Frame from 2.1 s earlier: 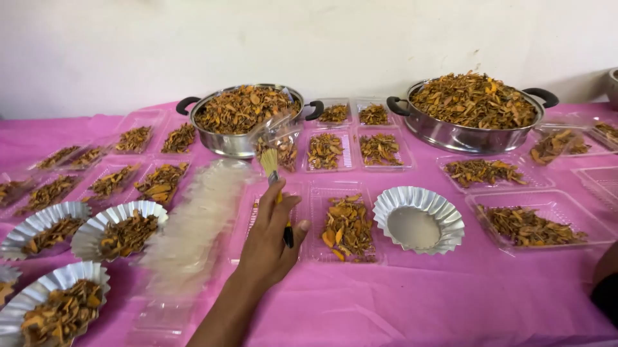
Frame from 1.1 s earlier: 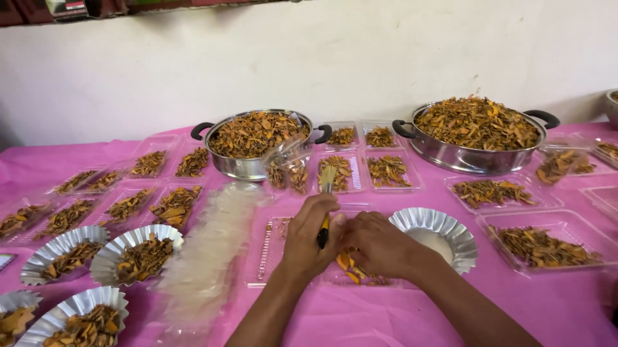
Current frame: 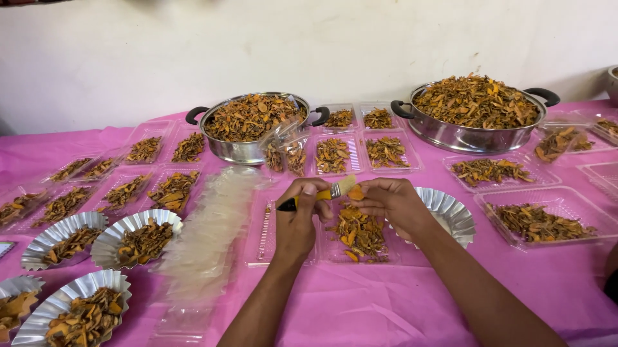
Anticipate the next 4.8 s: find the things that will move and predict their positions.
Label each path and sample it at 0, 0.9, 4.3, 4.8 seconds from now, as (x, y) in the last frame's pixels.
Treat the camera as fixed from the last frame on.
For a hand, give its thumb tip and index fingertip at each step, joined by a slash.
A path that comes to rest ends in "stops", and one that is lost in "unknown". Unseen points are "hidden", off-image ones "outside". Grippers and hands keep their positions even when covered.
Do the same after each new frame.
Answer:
yellow and black paintbrush: (318, 195) (321, 189) (330, 192) (334, 194)
left hand: (308, 185)/(326, 187) (335, 196)/(338, 184) (346, 200)/(346, 200) (349, 202)/(349, 201)

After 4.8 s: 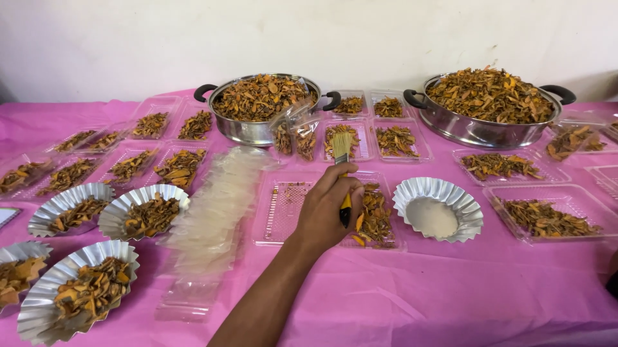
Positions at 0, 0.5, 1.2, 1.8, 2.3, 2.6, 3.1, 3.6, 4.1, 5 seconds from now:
yellow and black paintbrush: (344, 180) (345, 183) (345, 178) (359, 190) (358, 190) (350, 194) (360, 194) (354, 197) (355, 194) (347, 195)
small dried orange slice: hidden hidden (376, 178) (382, 176) (383, 171) (384, 169) (385, 171) (386, 171) (387, 167) (389, 173)
left hand: (358, 189)/(358, 188) (357, 192)/(357, 194) (355, 187)/(355, 166) (368, 192)/(368, 186) (367, 191)/(370, 179) (356, 193)/(361, 187) (367, 193)/(371, 185) (361, 194)/(363, 191) (359, 193)/(361, 191) (352, 190)/(354, 192)

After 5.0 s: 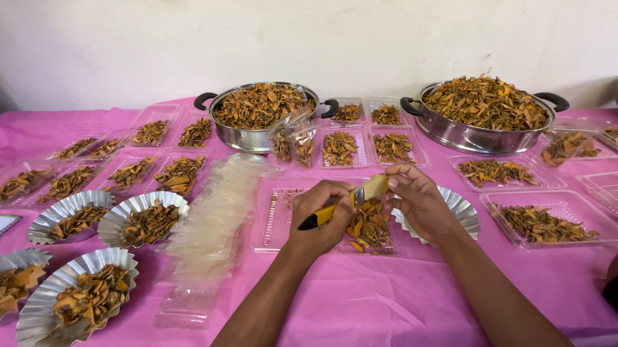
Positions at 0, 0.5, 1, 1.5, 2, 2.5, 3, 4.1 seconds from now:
yellow and black paintbrush: (342, 203) (343, 198) (348, 204) (349, 200) (351, 200) (352, 198) (354, 208) (350, 202)
left hand: (346, 198)/(348, 200) (348, 196)/(349, 196) (352, 202)/(354, 201) (355, 199)/(356, 195) (357, 200)/(356, 196) (358, 199)/(358, 195) (359, 206)/(357, 206) (356, 198)/(356, 198)
right hand: (389, 183)/(385, 174) (393, 182)/(388, 171) (395, 179)/(391, 168) (397, 175)/(395, 173) (394, 180)/(390, 170) (391, 181)/(390, 161) stops

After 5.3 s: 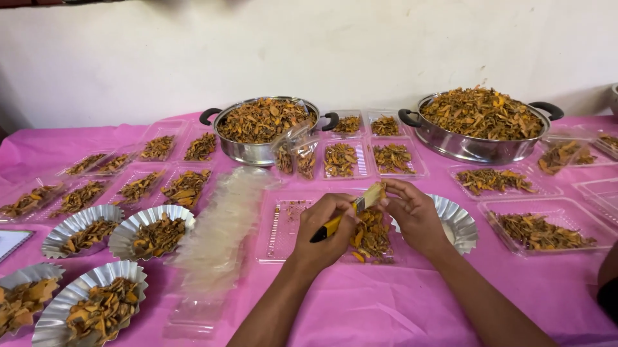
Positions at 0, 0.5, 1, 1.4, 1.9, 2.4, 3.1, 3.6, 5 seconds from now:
yellow and black paintbrush: (347, 213) (344, 212) (348, 215) (349, 216) (338, 213) (340, 220) (331, 218) (334, 218) (340, 228)
small dried orange slice: (382, 189) (383, 189) (380, 194) (382, 193) (377, 193) (372, 193) (375, 203) hidden hidden
left hand: (351, 212)/(351, 215) (350, 209)/(349, 211) (354, 214)/(353, 216) (354, 212)/(355, 215) (346, 212)/(346, 217) (345, 213)/(344, 218) (338, 212)/(337, 217) (336, 212)/(336, 217) (345, 220)/(342, 225)
right hand: (384, 203)/(384, 179) (386, 200)/(387, 176) (383, 203)/(382, 181) (383, 202)/(383, 181) (377, 204)/(374, 182) (376, 206)/(374, 184) (385, 205)/(382, 184) (383, 227)/(375, 219) (378, 202)/(374, 201)

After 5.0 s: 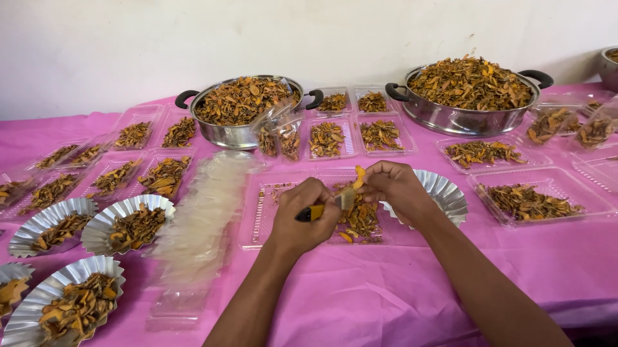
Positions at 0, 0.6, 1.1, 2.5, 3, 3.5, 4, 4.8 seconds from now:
yellow and black paintbrush: (325, 207) (323, 202) (319, 196) (310, 200) (314, 201) (313, 201) (313, 200) (318, 204)
narrow dried orange slice: (359, 176) (357, 174) (363, 170) hidden hidden (429, 202) stops
broad dried orange slice: hidden hidden hidden hidden hidden hidden (354, 179) (357, 164)
left hand: (330, 199)/(327, 204) (327, 193)/(324, 198) (323, 186)/(323, 193) (316, 190)/(315, 194) (320, 191)/(318, 199) (319, 192)/(317, 200) (317, 189)/(317, 196) (328, 195)/(331, 194)
right hand: (366, 180)/(362, 179) (363, 180)/(359, 180) (369, 174)/(365, 170) (385, 170)/(377, 158) (366, 204)/(354, 200) (346, 199)/(355, 193) (358, 182)/(355, 178) (364, 164)/(360, 162)

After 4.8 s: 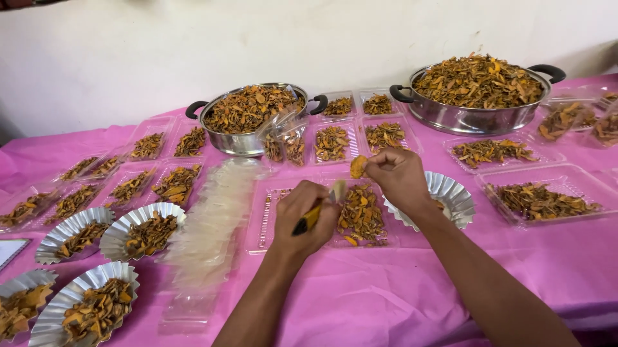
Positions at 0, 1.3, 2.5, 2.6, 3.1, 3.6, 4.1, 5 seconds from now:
yellow and black paintbrush: (320, 208) (327, 218) (312, 228) (313, 229) (319, 220) (319, 214) (310, 207) (318, 207)
broad dried orange slice: (359, 167) (355, 180) (346, 188) (344, 191) (348, 188) (352, 181) stops
left hand: (330, 199)/(332, 198) (348, 200)/(343, 180) (331, 194)/(335, 187) (330, 193)/(335, 186) (332, 195)/(338, 188) (341, 198)/(342, 194) (332, 189)/(333, 193) (334, 194)/(338, 179)
right hand: (367, 167)/(362, 165) (357, 183)/(355, 179) (354, 188)/(353, 187) (352, 191)/(351, 189) (356, 188)/(354, 187) (358, 181)/(358, 178) (358, 178)/(359, 173) (361, 178)/(357, 176)

